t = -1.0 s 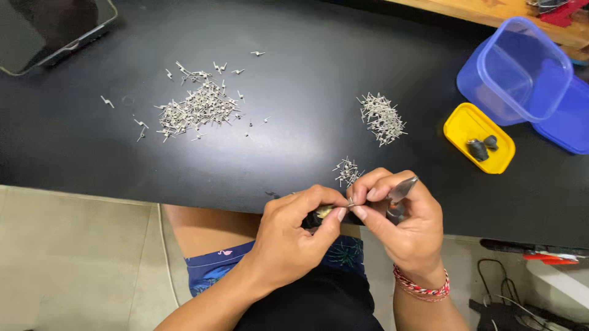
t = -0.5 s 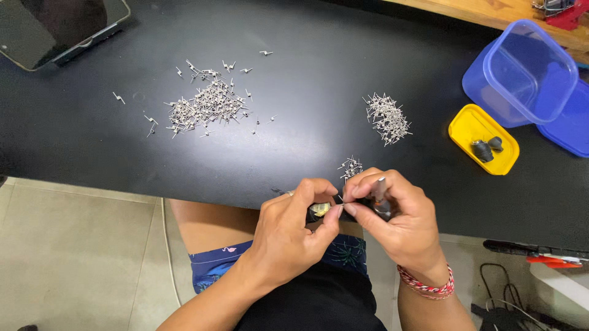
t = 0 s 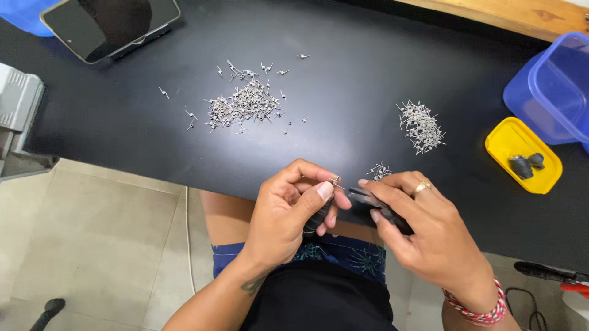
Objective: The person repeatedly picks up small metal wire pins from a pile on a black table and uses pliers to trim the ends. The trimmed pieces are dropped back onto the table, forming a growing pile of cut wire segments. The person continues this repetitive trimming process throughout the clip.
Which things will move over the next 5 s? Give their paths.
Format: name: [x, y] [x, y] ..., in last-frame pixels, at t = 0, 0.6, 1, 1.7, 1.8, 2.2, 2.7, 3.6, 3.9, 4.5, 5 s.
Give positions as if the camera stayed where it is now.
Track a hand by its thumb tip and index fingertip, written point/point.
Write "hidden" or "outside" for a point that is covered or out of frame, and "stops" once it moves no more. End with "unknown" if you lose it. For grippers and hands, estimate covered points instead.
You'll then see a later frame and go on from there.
black-handled pliers: [379, 208] [375, 208] [372, 214] [378, 224] [382, 223] [388, 219] [372, 227] [368, 216] [368, 219] [366, 242] [389, 225]
black-handled tool with brass tip: [318, 213] [313, 198] [307, 201] [320, 240] [323, 239] [315, 229] [312, 233] [312, 230] [314, 231] [309, 247] [312, 231]
small metal wire pin: [337, 182] [338, 183] [337, 189] [341, 206] [344, 204] [336, 197] [337, 211] [331, 200] [333, 203] [329, 228] [325, 209]
left hand: [330, 186]/[335, 185] [337, 195]/[341, 181] [335, 193]/[331, 189] [339, 214]/[323, 212] [340, 213]/[331, 211] [335, 203]/[331, 181] [332, 212]/[336, 210] [323, 201]/[331, 201] [326, 205]/[332, 203] [330, 216]/[335, 211] [317, 211]/[322, 209]
right hand: [377, 211]/[364, 185] [373, 214]/[362, 191] [371, 220]/[358, 196] [376, 225]/[360, 204] [380, 224]/[363, 204] [387, 224]/[369, 197] [380, 226]/[358, 207] [372, 218]/[350, 199] [373, 221]/[351, 203] [366, 242]/[349, 224] [391, 228]/[375, 208]

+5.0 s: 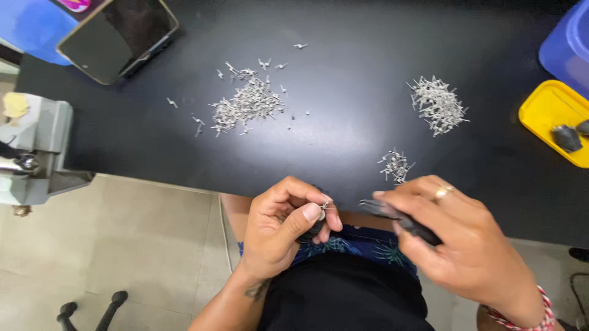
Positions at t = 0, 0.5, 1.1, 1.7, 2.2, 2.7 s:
black-handled pliers: [398, 217] [439, 180] [450, 184] [427, 196] [397, 202] [389, 215]
black-handled tool with brass tip: [313, 228] [226, 184] [351, 214] [338, 211] [332, 217] [327, 219]
small metal wire pin: hidden hidden [396, 200] [379, 199] [352, 180] [350, 193]
left hand: [317, 208]/[323, 205] [249, 164]/[239, 127] [381, 206]/[385, 203] [369, 202]/[372, 196] [345, 186]/[350, 184] [343, 187]/[345, 198]
right hand: [402, 220]/[381, 200] [437, 178]/[429, 172] [407, 199]/[427, 185] [394, 203]/[401, 193] [400, 206]/[379, 185] [396, 221]/[373, 199]

